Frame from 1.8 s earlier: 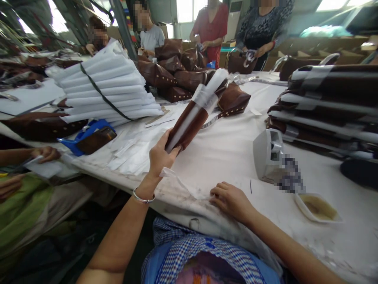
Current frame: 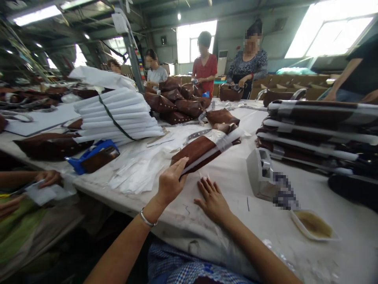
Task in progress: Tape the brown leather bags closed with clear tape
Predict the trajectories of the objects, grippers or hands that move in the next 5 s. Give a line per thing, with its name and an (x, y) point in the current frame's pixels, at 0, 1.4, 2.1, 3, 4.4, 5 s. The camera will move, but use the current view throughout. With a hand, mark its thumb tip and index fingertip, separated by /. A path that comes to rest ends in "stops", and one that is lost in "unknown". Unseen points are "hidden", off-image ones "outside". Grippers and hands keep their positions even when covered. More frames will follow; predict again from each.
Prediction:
brown leather bag with white wrapping: (204, 150) (212, 190) (209, 190) (212, 189) (220, 186) (214, 194)
white tissue paper strip: hidden (191, 167) (194, 154) (207, 167) (202, 181) (211, 166)
left hand: (185, 172)/(188, 158) (202, 217)/(210, 209) (201, 216)/(209, 209) (200, 216)/(209, 208) (197, 207)/(208, 201) (196, 218)/(207, 212)
right hand: (195, 196)/(198, 180) (204, 166)/(205, 164) (201, 145)/(200, 139) (198, 167)/(196, 167) (201, 238)/(195, 238) (220, 174)/(220, 167)

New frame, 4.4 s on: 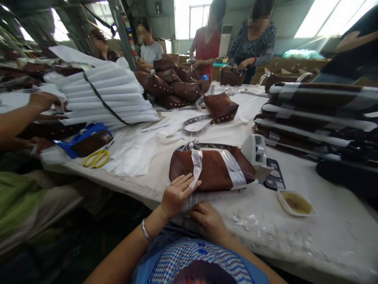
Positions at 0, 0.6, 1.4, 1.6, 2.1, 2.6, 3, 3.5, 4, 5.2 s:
brown leather bag with white wrapping: (213, 169) (207, 176) (207, 176) (207, 175) (205, 179) (210, 175) (211, 174) (212, 174) (213, 175) (213, 171)
white tissue paper strip: (196, 164) (206, 150) (199, 150) (204, 151) (191, 148) (194, 166) (192, 176) stops
left hand: (190, 187)/(200, 182) (188, 197)/(199, 192) unknown
right hand: (192, 214)/(187, 214) (214, 158)/(214, 151) (196, 150)/(203, 151) (190, 144)/(189, 141) (186, 142)/(184, 139) (198, 167)/(192, 165) (199, 189)/(192, 189) (200, 198)/(195, 201) (206, 219)/(197, 215) (203, 218)/(191, 212)

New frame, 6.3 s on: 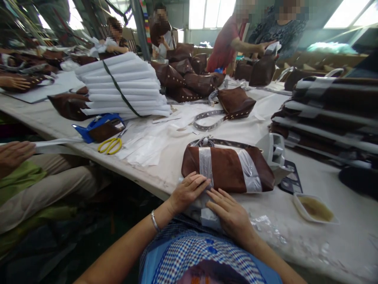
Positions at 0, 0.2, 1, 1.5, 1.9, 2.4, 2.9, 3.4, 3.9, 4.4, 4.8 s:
left hand: (201, 190)/(210, 182) (197, 193)/(207, 189) (201, 192)/(206, 191) (199, 193)/(205, 191) (200, 193)/(205, 191) (198, 191)/(207, 187) (198, 193)/(209, 190) (198, 195)/(204, 193) (196, 196)/(199, 196) (204, 195)/(212, 181) (207, 189)/(210, 173)
right hand: (219, 208)/(207, 206) (221, 208)/(208, 205) (215, 218)/(206, 214) (218, 204)/(206, 200) (222, 189)/(208, 184) (224, 200)/(210, 195) (223, 206)/(209, 201) (214, 178)/(205, 178) (208, 170)/(207, 170) (207, 163)/(213, 162) (210, 159)/(214, 158)

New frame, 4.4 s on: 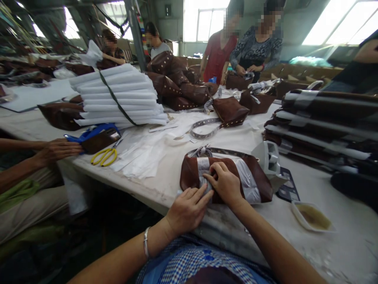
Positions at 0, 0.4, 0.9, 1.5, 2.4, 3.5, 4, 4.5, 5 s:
brown leather bag with white wrapping: (224, 177) (226, 176) (222, 177) (220, 177) (220, 176) (220, 180) (217, 184) (219, 185) (222, 182)
white tissue paper strip: (204, 175) (205, 176) (206, 176) (205, 176) (205, 176) (205, 190) (205, 191) (206, 192) (207, 189)
piece of clear tape: hidden hidden hidden hidden (280, 181) (202, 184) hidden hidden hidden
left hand: (204, 207)/(211, 193) (206, 201)/(209, 184) (206, 198)/(209, 183) (205, 198)/(209, 184) (206, 198)/(209, 183) (200, 192)/(201, 183) (197, 193)/(203, 188) (197, 195)/(203, 187) (200, 195)/(205, 188)
right hand: (205, 174)/(211, 172) (208, 169)/(212, 168) (286, 167)/(282, 167) (274, 160)/(274, 162) (280, 184)/(279, 187) (205, 176)/(206, 176) (203, 177)/(204, 175) (203, 177)/(204, 174) (202, 176)/(203, 170)

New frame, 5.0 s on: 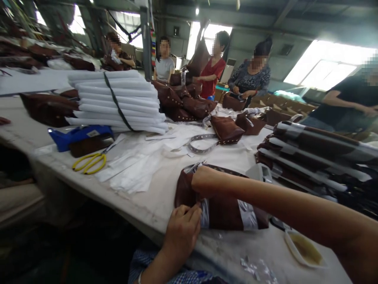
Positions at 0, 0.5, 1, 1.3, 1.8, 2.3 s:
brown leather bag with white wrapping: (221, 205) (222, 200) (220, 202) (221, 201) (224, 202) (229, 202)
white tissue paper strip: (204, 212) (203, 201) (203, 200) (202, 200) (203, 201) (204, 215)
left hand: (197, 218)/(202, 210) (197, 219)/(203, 209) (198, 218)/(204, 210) (198, 217)/(203, 209) (200, 221)/(204, 214) (214, 199)/(215, 182)
right hand: (200, 196)/(201, 189) (203, 174)/(204, 167) (202, 184)/(202, 166) (202, 182)/(199, 172) (208, 169)/(203, 175) (222, 175)/(215, 170)

